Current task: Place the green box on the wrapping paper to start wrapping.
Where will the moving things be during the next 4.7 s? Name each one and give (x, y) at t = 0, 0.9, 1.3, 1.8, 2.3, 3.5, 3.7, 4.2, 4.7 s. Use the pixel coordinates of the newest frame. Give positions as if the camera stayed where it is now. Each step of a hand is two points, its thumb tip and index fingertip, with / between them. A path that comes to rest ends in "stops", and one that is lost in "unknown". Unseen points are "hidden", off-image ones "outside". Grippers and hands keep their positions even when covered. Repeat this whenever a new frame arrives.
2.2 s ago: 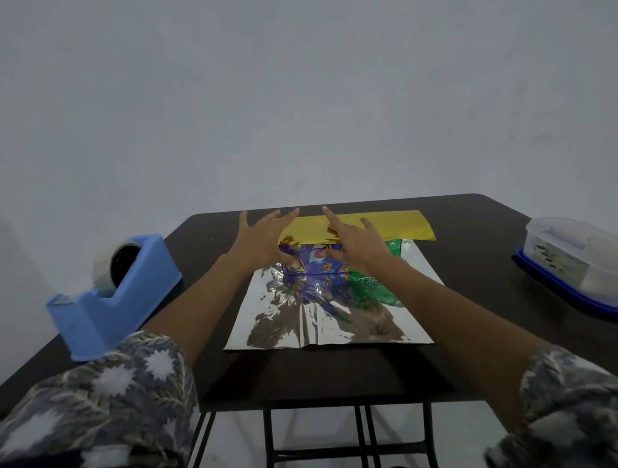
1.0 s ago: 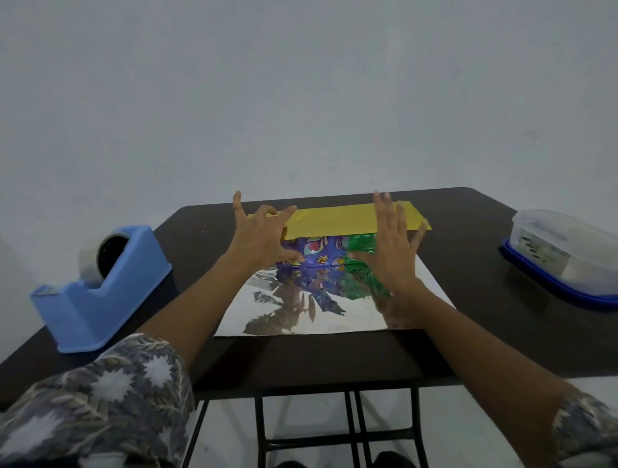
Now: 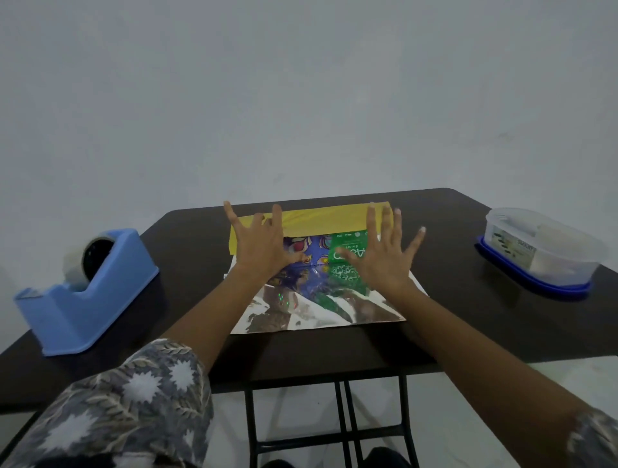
left hand: (309, 251)/(271, 202) (282, 233)/(281, 229) (289, 237)/(281, 235) (304, 253)/(286, 209) (302, 254)/(284, 208) (277, 227)/(276, 226) (275, 230)/(277, 229) (273, 234)/(278, 232) (274, 225)/(271, 216)
right hand: (336, 242)/(373, 201) (316, 232)/(312, 214) (373, 235)/(396, 195) (320, 272)/(360, 227) (322, 270)/(355, 229) (316, 231)/(310, 217) (324, 233)/(318, 215) (364, 219)/(357, 205) (359, 228)/(353, 219)

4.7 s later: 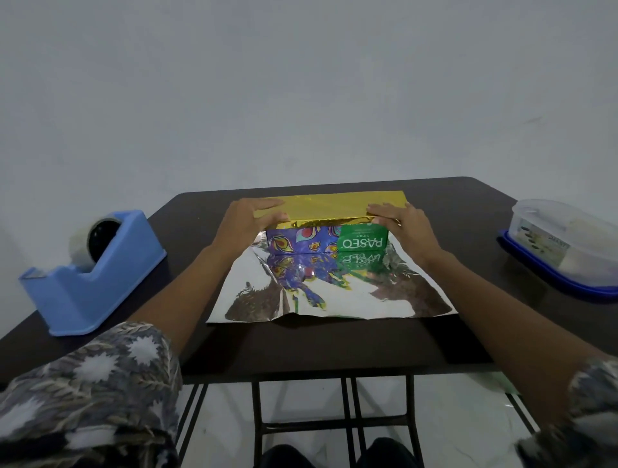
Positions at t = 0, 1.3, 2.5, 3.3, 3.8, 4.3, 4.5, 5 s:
left hand: (284, 211)/(282, 201) (283, 223)/(285, 215) (282, 219)/(284, 219) (313, 228)/(312, 203) (354, 230)/(351, 213) (362, 201)/(355, 202) (361, 212)/(357, 213) (358, 216)/(356, 214)
right hand: (374, 217)/(367, 207) (344, 201)/(340, 179) (389, 204)/(382, 187) (369, 218)/(364, 207) (371, 227)/(370, 201) (370, 227)/(370, 208) (371, 227)/(369, 206) (366, 217)/(356, 204)

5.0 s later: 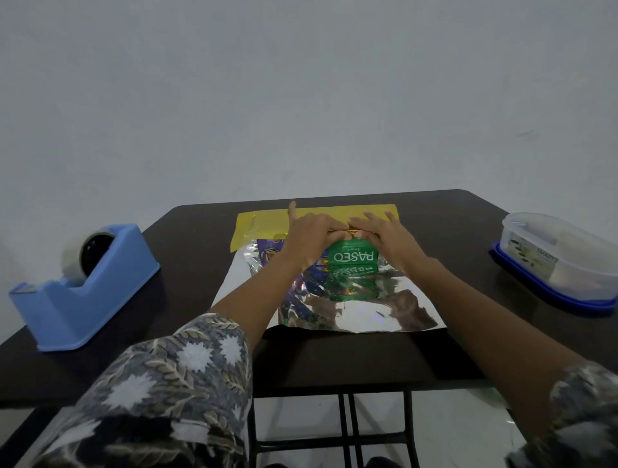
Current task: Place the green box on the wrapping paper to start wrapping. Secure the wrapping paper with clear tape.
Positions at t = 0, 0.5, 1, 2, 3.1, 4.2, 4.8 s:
blue tape dispenser: (88, 288) (88, 288) (88, 288) (88, 288) (99, 281) (186, 261) (192, 257)
left hand: (349, 230)/(348, 227) (265, 236)/(262, 208) (285, 226)/(283, 216) (247, 282)/(217, 240) (109, 297)/(45, 295) (178, 243)/(160, 255) (177, 235)/(167, 242)
right hand: (357, 230)/(348, 218) (356, 230)/(349, 218) (356, 232)/(349, 219) (311, 231)/(302, 219) stops

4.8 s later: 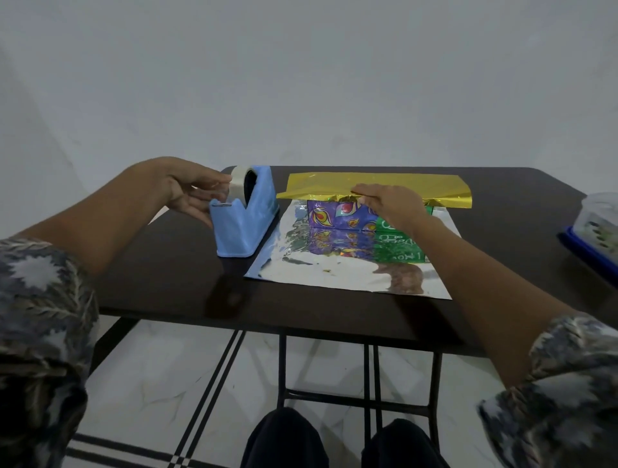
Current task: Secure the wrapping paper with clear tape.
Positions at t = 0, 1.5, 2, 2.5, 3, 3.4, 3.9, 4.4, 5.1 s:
left hand: (234, 185)/(225, 192) (219, 193)/(219, 196) (220, 201)/(221, 204) (225, 203)/(218, 215) (224, 225)/(218, 234) (305, 189)/(309, 197) (337, 189)/(336, 197) (332, 194)/(326, 202) (331, 201)/(327, 209)
right hand: (360, 195)/(352, 184) (361, 196)/(352, 185) (360, 197)/(353, 186) (359, 197)/(352, 185) (359, 197)/(352, 185) (358, 194)/(345, 179) (359, 195)/(343, 186) (358, 195)/(342, 187) (343, 182)/(349, 195)

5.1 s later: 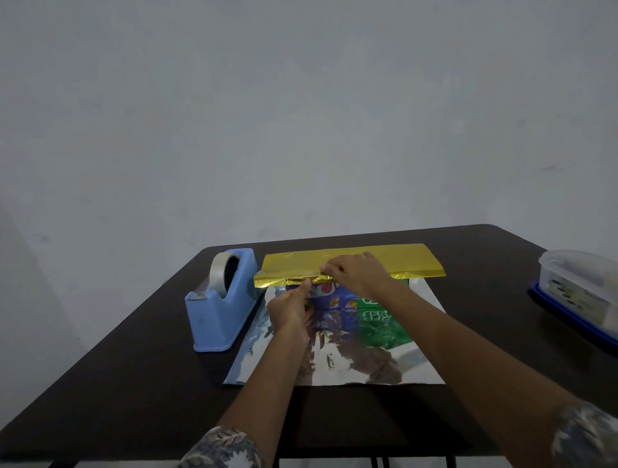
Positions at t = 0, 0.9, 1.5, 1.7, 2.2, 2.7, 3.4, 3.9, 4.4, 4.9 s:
left hand: (311, 281)/(307, 290) (311, 279)/(310, 290) (308, 279)/(299, 290) (309, 280)/(295, 294) (312, 293)/(295, 297) (302, 287)/(291, 305) (282, 278)/(272, 294) (214, 284)/(205, 291) (191, 294)/(192, 296) (202, 294)/(200, 313)
right hand: (320, 263)/(327, 273) (303, 263)/(326, 264) (319, 261)/(329, 273) (320, 261)/(330, 273) (312, 278)/(328, 279) (315, 280)/(325, 271) (331, 274)/(330, 266) (202, 307)/(218, 290) (205, 296)/(212, 297) (220, 320)/(221, 293)

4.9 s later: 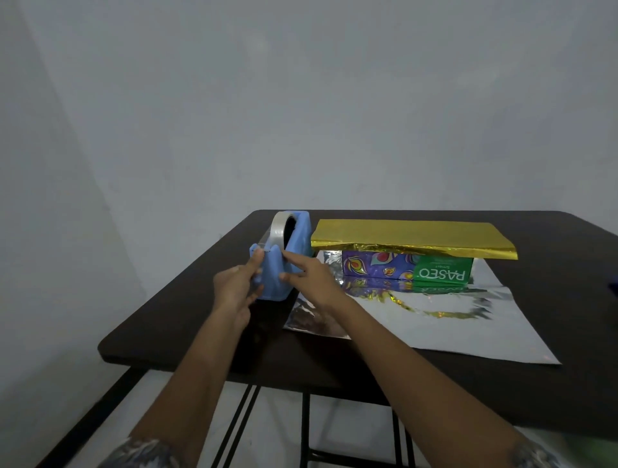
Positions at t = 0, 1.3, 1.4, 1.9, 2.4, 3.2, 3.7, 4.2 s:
left hand: (265, 248)/(261, 265) (432, 244)/(439, 254) (431, 247)/(438, 255) (432, 246)/(438, 254) (432, 252)/(431, 260) (436, 257)/(409, 267) (437, 271)/(422, 278) (269, 247)/(255, 258)
right hand: (278, 275)/(279, 250) (446, 234)/(437, 237) (449, 232)/(441, 237) (442, 223)/(443, 240) (428, 233)/(445, 236) (428, 234)/(444, 238) (428, 234)/(444, 241) (266, 267)/(279, 250)

